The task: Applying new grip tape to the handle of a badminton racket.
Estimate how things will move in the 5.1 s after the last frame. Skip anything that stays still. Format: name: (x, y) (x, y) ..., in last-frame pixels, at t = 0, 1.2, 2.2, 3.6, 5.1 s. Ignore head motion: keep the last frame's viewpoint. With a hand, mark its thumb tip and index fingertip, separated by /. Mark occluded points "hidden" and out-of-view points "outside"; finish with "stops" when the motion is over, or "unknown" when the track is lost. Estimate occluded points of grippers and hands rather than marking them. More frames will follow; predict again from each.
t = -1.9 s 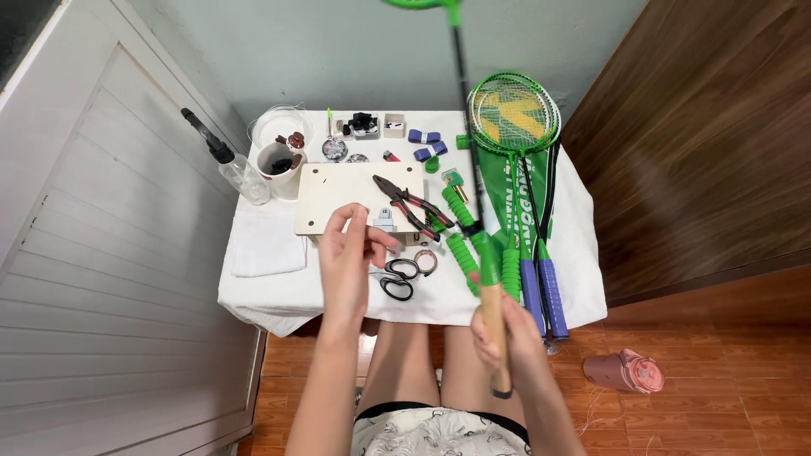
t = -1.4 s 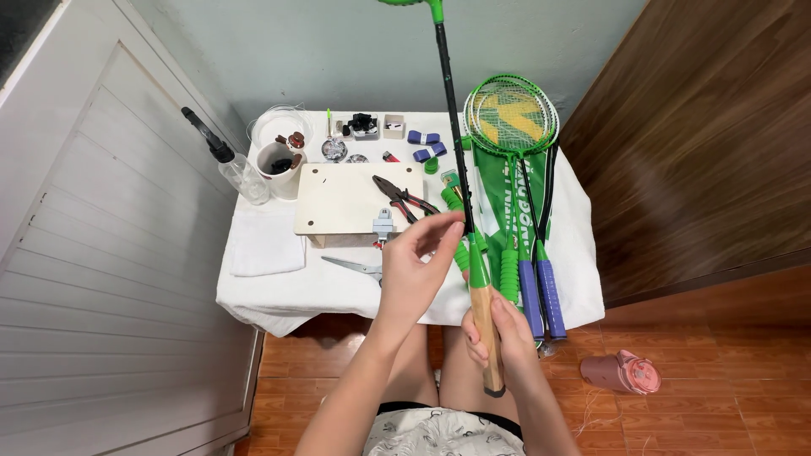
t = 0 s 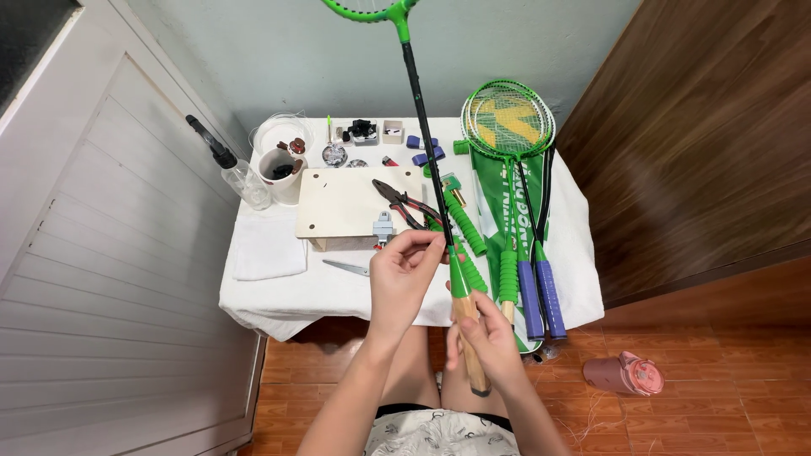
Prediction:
green badminton racket with bare wooden handle: (431, 155) (448, 156) (410, 169) (439, 154) (455, 155)
piece of black tape: (445, 237) (449, 239) (431, 236) (452, 239) (461, 235)
left hand: (440, 242)/(445, 238) (449, 252)/(438, 247) (432, 240)/(425, 247) (446, 256)/(441, 236) (449, 250)/(454, 229)
right hand: (467, 315)/(451, 287) (495, 296)/(450, 287) (470, 299)/(460, 278) (491, 312)/(460, 286) (498, 300)/(465, 289)

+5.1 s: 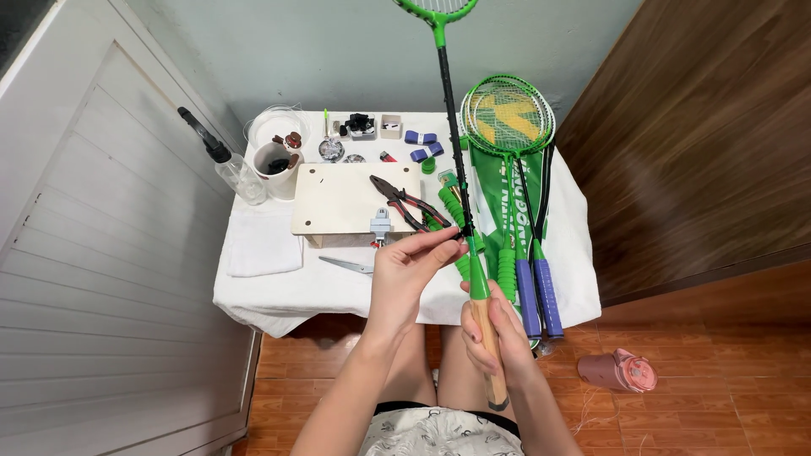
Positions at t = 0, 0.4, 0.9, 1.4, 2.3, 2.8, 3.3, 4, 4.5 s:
green badminton racket with bare wooden handle: (456, 152) (431, 153) (413, 169) (448, 158) (427, 161) (427, 163) (416, 169) (449, 155) (439, 156)
piece of black tape: (463, 233) (445, 236) (429, 235) (447, 237) (445, 242) (442, 241) (430, 238) (444, 238) (443, 243)
left hand: (450, 249)/(455, 228) (443, 243)/(444, 239) (431, 236)/(432, 235) (433, 242)/(456, 237) (430, 242)/(450, 231) (439, 252)/(446, 240) (423, 232)/(427, 231) (452, 248)/(452, 229) (451, 249)/(446, 236)
right hand: (499, 299)/(465, 287) (478, 301)/(454, 287) (448, 319)/(445, 288) (489, 303)/(452, 288) (468, 315)/(444, 291) (476, 312)/(440, 291) (467, 296)/(438, 284) (491, 299)/(447, 292) (476, 307)/(453, 289)

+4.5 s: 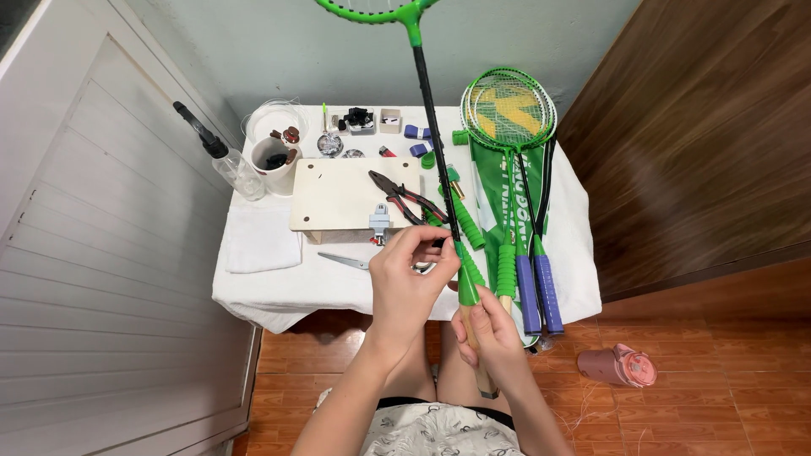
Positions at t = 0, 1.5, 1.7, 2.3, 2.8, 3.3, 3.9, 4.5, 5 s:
green badminton racket with bare wooden handle: (438, 152) (434, 154) (429, 154) (423, 157) (450, 140) (443, 143) (434, 145) stops
right hand: (475, 305)/(452, 286) (470, 310)/(463, 283) (464, 310)/(469, 282) (460, 310)/(469, 282) (501, 300)/(454, 296) (508, 305)/(459, 323) (496, 297)/(450, 300) (495, 306)/(450, 305) (489, 305)/(456, 295)

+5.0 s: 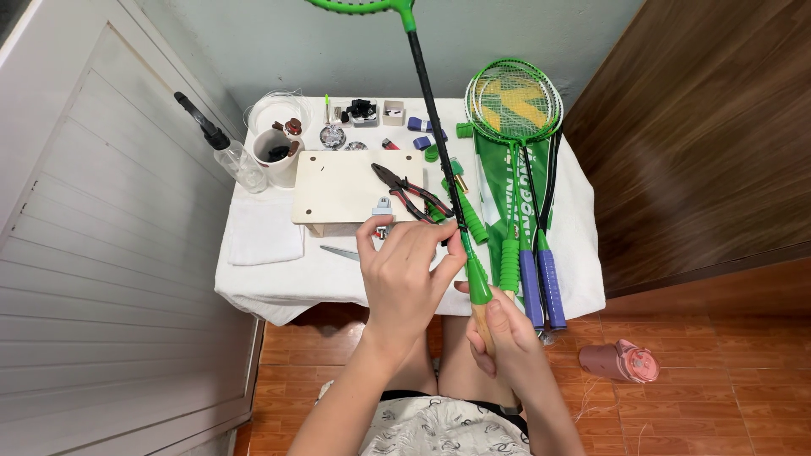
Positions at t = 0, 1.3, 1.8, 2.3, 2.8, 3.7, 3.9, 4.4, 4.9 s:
green badminton racket with bare wooden handle: (440, 139) (439, 144) (442, 147) (429, 146) (434, 144) (459, 137) (453, 140) (433, 152) (427, 154)
piece of black tape: (452, 236) (456, 236) (448, 239) (452, 241) (445, 231) (456, 220) (451, 224) (434, 223) (441, 230)
left hand: (457, 237)/(449, 229) (453, 238)/(455, 233) (455, 241)/(450, 228) (446, 236)/(443, 235) (444, 231)/(456, 228) (439, 225)/(456, 225) (438, 230)/(462, 226) (437, 233)/(434, 204) (433, 239)/(444, 215)
right hand: (492, 298)/(459, 288) (510, 295)/(463, 317) (498, 292)/(449, 304) (503, 298)/(457, 321) (494, 294)/(445, 290) (482, 290)/(458, 276) (482, 293)/(456, 277) (470, 299)/(451, 279) (470, 305)/(447, 286)

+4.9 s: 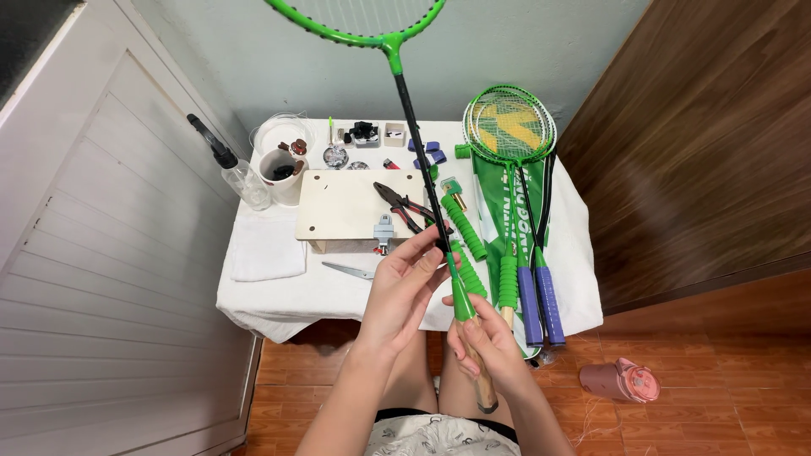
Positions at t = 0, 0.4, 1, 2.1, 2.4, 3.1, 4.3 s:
green badminton racket with bare wooden handle: (426, 172) (421, 182) (423, 175) (469, 162) (450, 170) (425, 169) (423, 166)
piece of black tape: (440, 244) (436, 252) (385, 227) (430, 289) stops
left hand: (432, 253)/(442, 231) (432, 252)/(437, 246) (382, 218)/(389, 220) (426, 294)/(427, 285) (424, 253)/(426, 244) (437, 248)/(443, 241) (440, 249)/(439, 240)
right hand: (467, 318)/(445, 300) (464, 310)/(454, 282) (456, 326)/(458, 294) (492, 313)/(481, 289) (469, 314)/(476, 283) (453, 317)/(466, 284) (462, 314)/(461, 282)

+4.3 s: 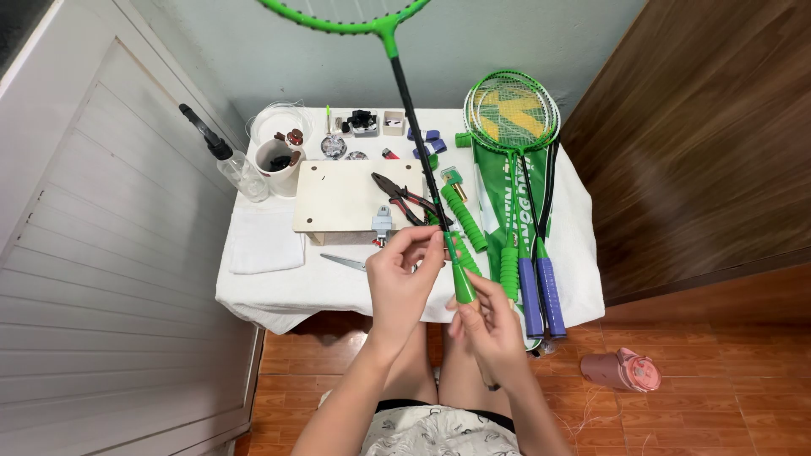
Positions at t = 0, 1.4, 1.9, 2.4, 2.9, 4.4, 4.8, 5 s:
green badminton racket with bare wooden handle: (423, 155) (423, 161) (437, 153) (427, 164) (416, 164) (451, 160) (443, 167) (510, 165)
left hand: (440, 240)/(440, 231) (440, 242)/(440, 238) (434, 234)/(447, 228) (437, 242)/(444, 232) (421, 231)/(429, 233) (437, 241)/(446, 232) (428, 234)/(435, 237) (431, 241)/(432, 240)
right hand: (463, 306)/(462, 273) (481, 301)/(456, 281) (488, 301)/(452, 292) (466, 319)/(448, 293) (483, 302)/(446, 289) (494, 295)/(460, 284) (494, 303)/(461, 298) (523, 299)/(493, 292)

